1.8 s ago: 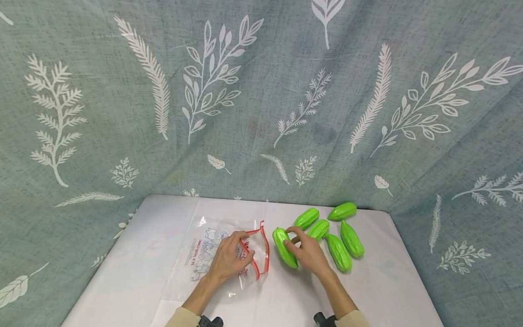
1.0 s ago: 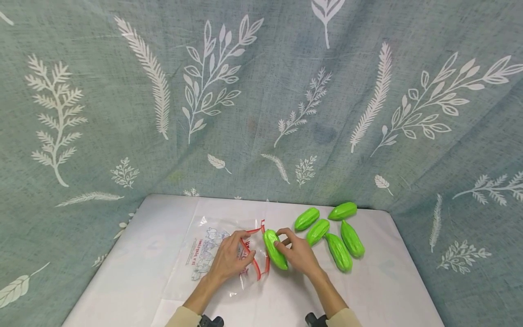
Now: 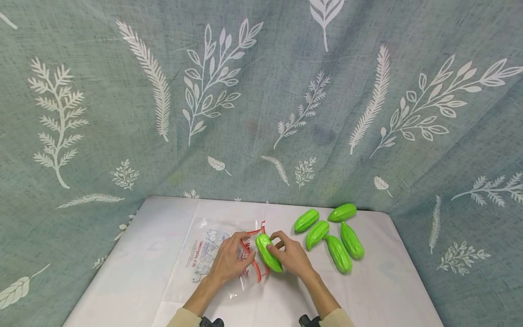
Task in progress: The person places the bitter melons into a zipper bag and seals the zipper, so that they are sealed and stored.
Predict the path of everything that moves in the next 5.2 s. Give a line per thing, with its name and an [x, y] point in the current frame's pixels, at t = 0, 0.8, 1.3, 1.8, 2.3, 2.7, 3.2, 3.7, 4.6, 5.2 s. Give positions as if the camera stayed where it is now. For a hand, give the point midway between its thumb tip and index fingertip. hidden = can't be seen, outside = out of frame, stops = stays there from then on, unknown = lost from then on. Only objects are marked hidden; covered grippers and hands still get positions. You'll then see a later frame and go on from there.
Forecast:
green bitter melon: [269, 253] [265, 254] [263, 256] [262, 258] [258, 260] [256, 262] [255, 261] [254, 261] stops
right hand: [259, 241] [256, 243] [253, 245] [252, 250] [251, 256] [253, 260] [255, 256] stops

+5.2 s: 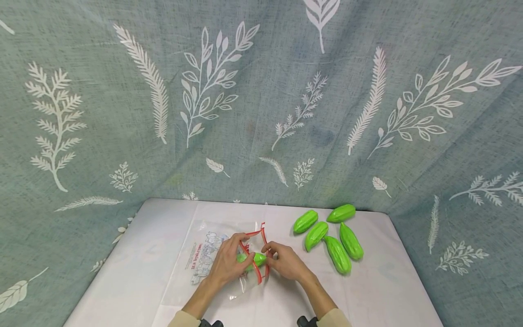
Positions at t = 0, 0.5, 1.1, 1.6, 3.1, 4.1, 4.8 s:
right hand: [255, 255] [254, 256] [252, 255] [251, 255] [266, 249] [295, 241] [318, 236]

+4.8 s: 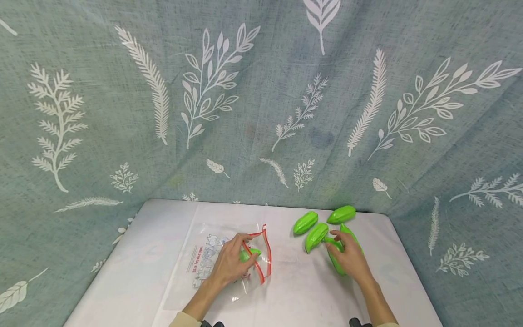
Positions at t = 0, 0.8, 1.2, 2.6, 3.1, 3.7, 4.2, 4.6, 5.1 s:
green bitter melon: [337, 257] [337, 257] [337, 257] [335, 256] [334, 254] [333, 253] [331, 251] stops
right hand: [318, 237] [325, 242] [325, 245] [324, 246] [324, 243] [323, 241] [321, 240] stops

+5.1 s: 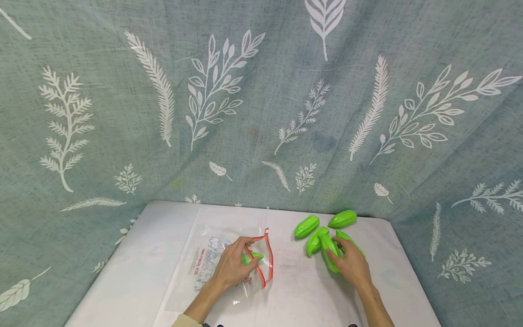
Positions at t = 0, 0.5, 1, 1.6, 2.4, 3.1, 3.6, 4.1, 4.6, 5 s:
green bitter melon: [330, 253] [329, 252] [326, 252] [322, 251] [315, 251] [307, 253] [300, 256] [292, 261] [288, 264] [284, 264]
right hand: [320, 242] [318, 242] [315, 241] [311, 241] [303, 241] [295, 243] [287, 247] [279, 253] [273, 258] [271, 258]

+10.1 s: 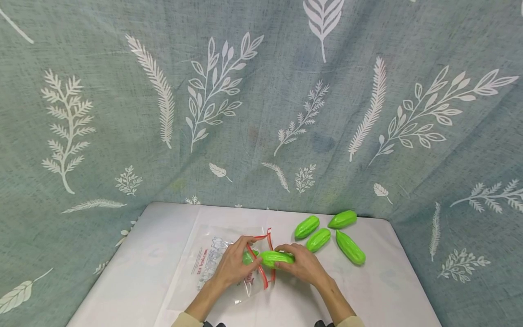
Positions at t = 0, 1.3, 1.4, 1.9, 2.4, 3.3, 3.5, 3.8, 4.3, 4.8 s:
green bitter melon: [276, 260] [275, 260] [275, 260] [273, 260] [271, 261] [266, 261] [266, 261] [264, 260] [262, 259] [260, 258]

